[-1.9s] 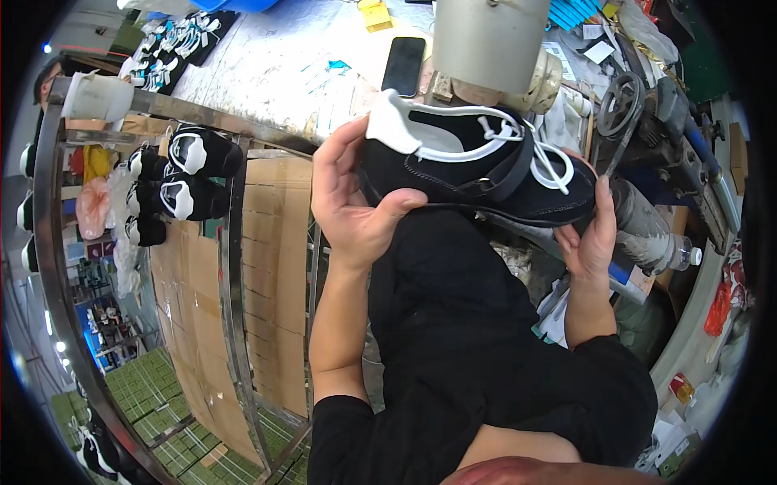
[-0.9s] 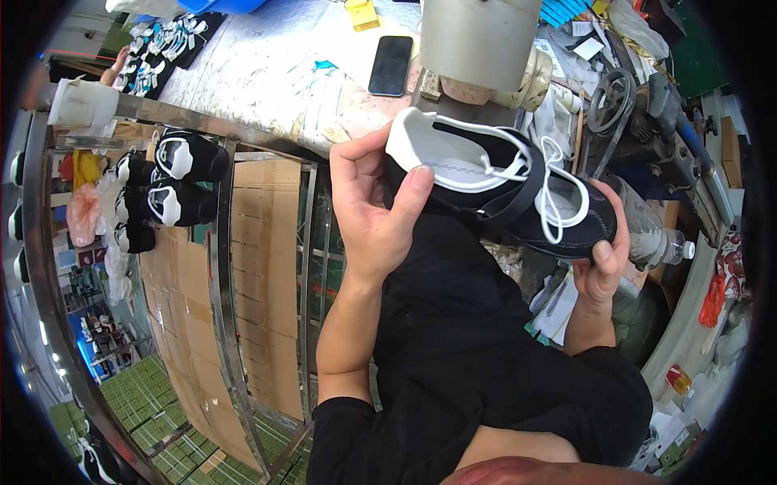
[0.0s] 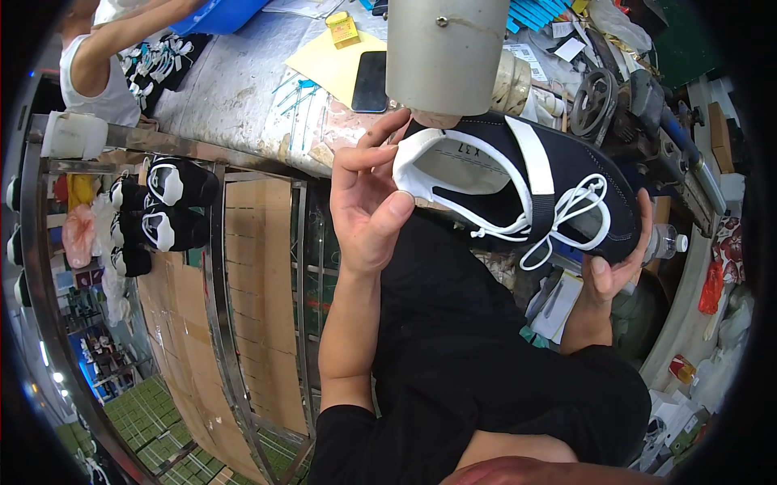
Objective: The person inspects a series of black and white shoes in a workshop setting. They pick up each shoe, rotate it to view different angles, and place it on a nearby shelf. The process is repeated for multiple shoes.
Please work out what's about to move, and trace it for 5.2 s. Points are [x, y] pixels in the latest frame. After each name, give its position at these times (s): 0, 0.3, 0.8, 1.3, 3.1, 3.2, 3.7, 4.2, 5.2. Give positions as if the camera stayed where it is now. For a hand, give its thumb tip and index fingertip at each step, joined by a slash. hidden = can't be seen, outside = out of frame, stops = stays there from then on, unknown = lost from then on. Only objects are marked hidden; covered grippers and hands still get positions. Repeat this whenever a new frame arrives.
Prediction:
black shoe with white trim: [516, 188] [505, 210] [512, 206] [431, 238] [131, 287] stops
black shoe with white trim: hidden hidden hidden hidden hidden hidden hidden [313, 296] [442, 221]
left hand: [408, 202]/[384, 146] [396, 236]/[373, 174] [386, 226]/[365, 155] [402, 315]/[356, 284] [143, 298]/[124, 319] [142, 364]/[116, 367] unknown
right hand: [599, 258]/[637, 190] [613, 253]/[605, 181] [641, 257]/[613, 181] [521, 188]/[486, 173] unknown

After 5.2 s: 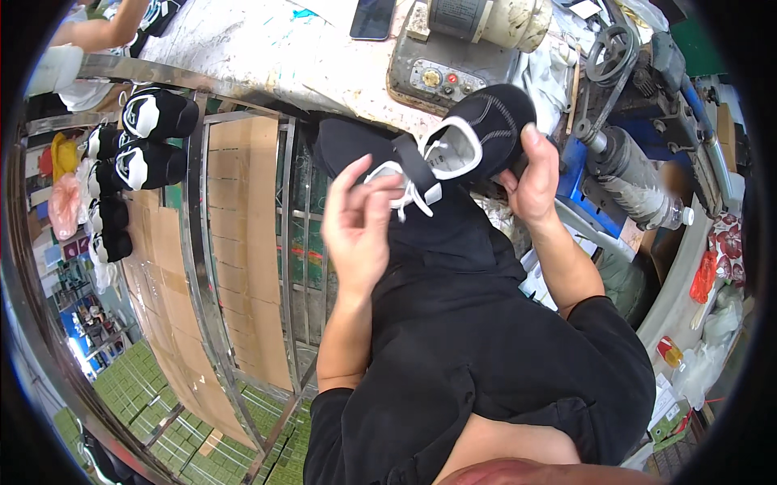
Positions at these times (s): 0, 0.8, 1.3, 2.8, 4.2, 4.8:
black shoe with white trim: [447, 152] [460, 130] [455, 109] [440, 136] [487, 163] [443, 170]
left hand: [382, 192]/[360, 162] [362, 98]/[365, 64] [323, 51]/[365, 58] [293, 126]/[326, 92] [392, 163]/[377, 117] [360, 222]/[334, 157]
right hand: [531, 125]/[494, 127] [575, 133]/[539, 141] [588, 137]/[541, 141] [574, 162]/[539, 118] [561, 216]/[608, 157] [523, 182]/[541, 124]

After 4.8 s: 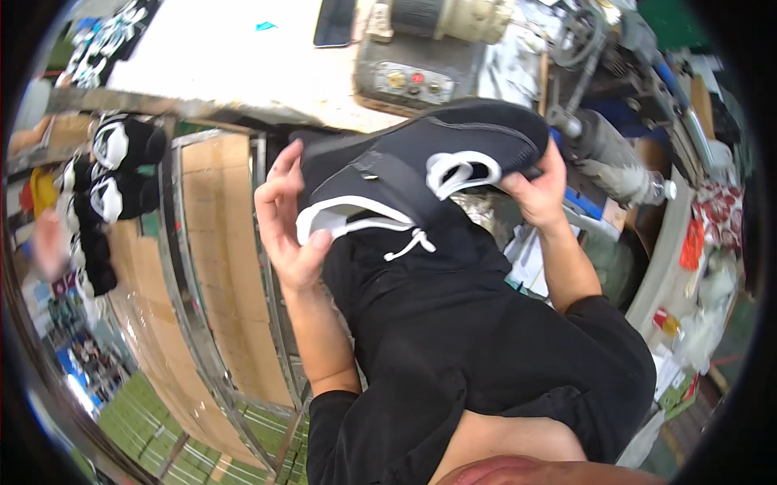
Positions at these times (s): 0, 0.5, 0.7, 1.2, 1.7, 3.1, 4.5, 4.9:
black shoe with white trim: [415, 172] [406, 217] [382, 213] [389, 216] [400, 212] [132, 235] [122, 246] [122, 246]
black shoe with white trim: hidden hidden hidden hidden hidden hidden [387, 201] [374, 157]
small dark cleaning pad: hidden hidden hidden [379, 167] [365, 150] [315, 209] hidden hidden
left hand: [335, 234]/[303, 170] [380, 219]/[342, 154] [375, 206]/[322, 148] [366, 193]/[324, 159] [367, 193]/[333, 155] [127, 252]/[132, 243] [377, 285]/[316, 307] [336, 242]/[279, 274]
right hand: [497, 175]/[511, 115] [403, 122]/[392, 140] [394, 123]/[384, 122] [384, 176]/[370, 155] [371, 168]/[366, 154] [312, 212]/[312, 203] [486, 107]/[437, 147] [505, 50]/[438, 78]

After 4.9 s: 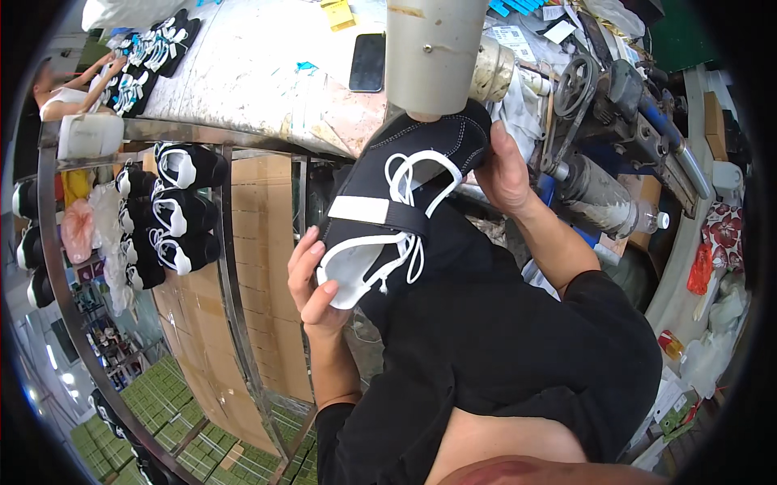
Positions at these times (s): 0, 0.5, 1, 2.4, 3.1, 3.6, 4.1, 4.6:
black shoe with white trim: [398, 204] [387, 201] [405, 194] [427, 161] [447, 147] [462, 164] [477, 176] [492, 172]
left hand: [370, 259]/[331, 280] [364, 257]/[312, 267] [385, 222]/[344, 193] [360, 209]/[316, 164] [406, 185]/[356, 112] [385, 180]/[375, 121] [374, 174]/[384, 130] [395, 184]/[393, 115]
right hand: [498, 118]/[447, 140] [480, 117]/[437, 125] [443, 185]/[433, 158] [548, 132]/[508, 133] [564, 147]/[520, 148] [584, 172]/[535, 183] [594, 190]/[554, 175] [599, 218]/[596, 155]

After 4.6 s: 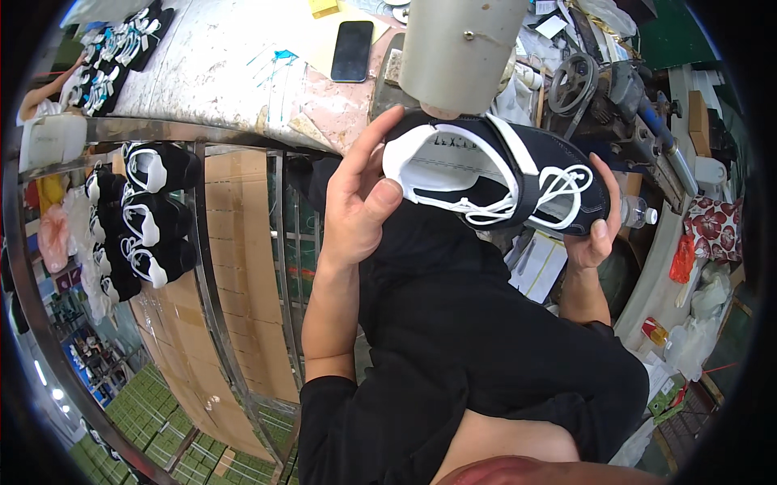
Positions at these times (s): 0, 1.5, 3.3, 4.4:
black shoe with white trim: [495, 173] [395, 207] [390, 270] [392, 270]
left hand: [399, 189]/[388, 108] [334, 273]/[295, 189] [385, 241]/[383, 235] [383, 245]/[380, 241]
right hand: [599, 221]/[593, 156] [501, 162]/[478, 139] [388, 196]/[410, 202] [389, 198]/[413, 203]

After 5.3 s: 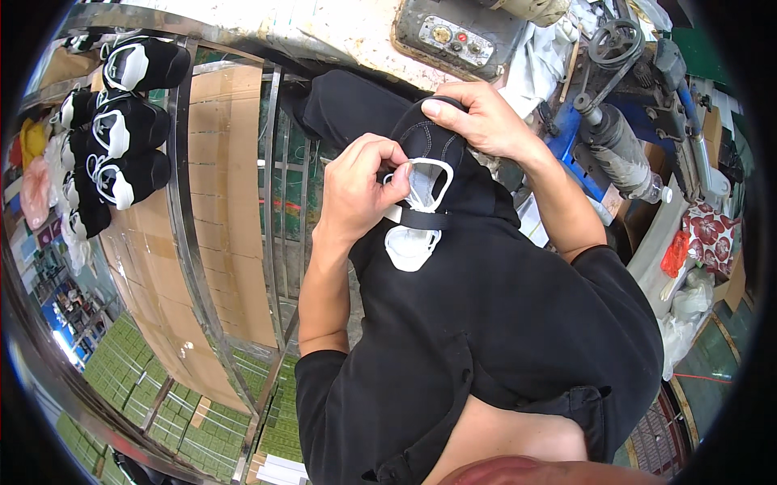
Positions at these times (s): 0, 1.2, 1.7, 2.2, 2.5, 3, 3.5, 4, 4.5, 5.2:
black shoe with white trim: [424, 184] [455, 124] [179, 236] [127, 223] [103, 267] [99, 253] stops
black shoe with white trim: hidden hidden [74, 408] [74, 408] [74, 408] [74, 408] [98, 454] [314, 125] [433, 95] [435, 59]
small dark cleaning pad: hidden hidden [392, 108] hidden hidden hidden hidden [441, 93] [495, 84] [555, 79]
left hand: [405, 166]/[398, 159] [378, 115]/[365, 59] [262, 256]/[219, 283] [147, 214]/[137, 244] [109, 250]/[112, 278] [132, 369]/[126, 356] [130, 467]/outside [331, 239]/[249, 280] [414, 179]/[338, 175] [386, 72]/[319, 10]
right hand: [424, 108]/[442, 119] [518, 11]/[504, 53] [370, 80]/[367, 101] [377, 123]/[382, 136] [384, 117]/[388, 129] [380, 109]/[384, 121] [370, 136]/[371, 140] [463, 49]/[397, 48] [584, 43]/[506, 9] [584, 41]/[543, 38]

